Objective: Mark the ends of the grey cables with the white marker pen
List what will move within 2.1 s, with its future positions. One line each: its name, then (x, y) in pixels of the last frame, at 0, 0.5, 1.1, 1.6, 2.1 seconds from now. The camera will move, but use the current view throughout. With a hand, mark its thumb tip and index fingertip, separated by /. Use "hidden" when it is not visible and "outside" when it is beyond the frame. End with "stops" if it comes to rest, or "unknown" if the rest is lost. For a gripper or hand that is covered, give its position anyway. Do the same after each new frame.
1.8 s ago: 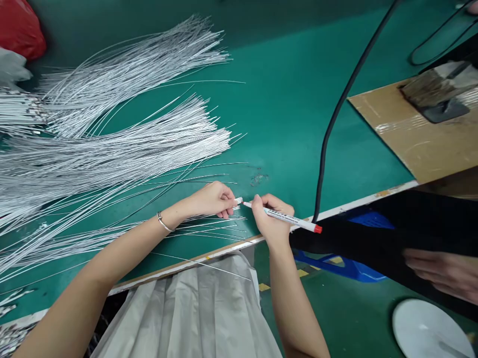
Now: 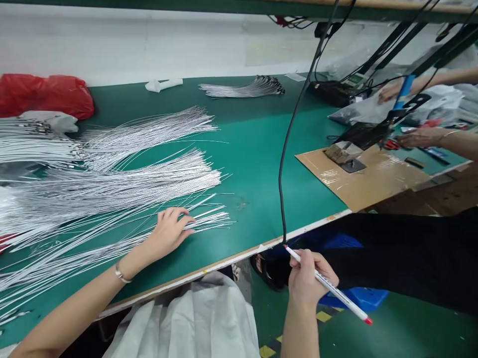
small bunch of grey cables: (101, 256) (108, 254) (111, 248) stops
left hand: (192, 229)/(193, 222) (216, 218)/(212, 218) (216, 214)/(213, 217) (214, 209)/(212, 211) (216, 207)/(214, 213)

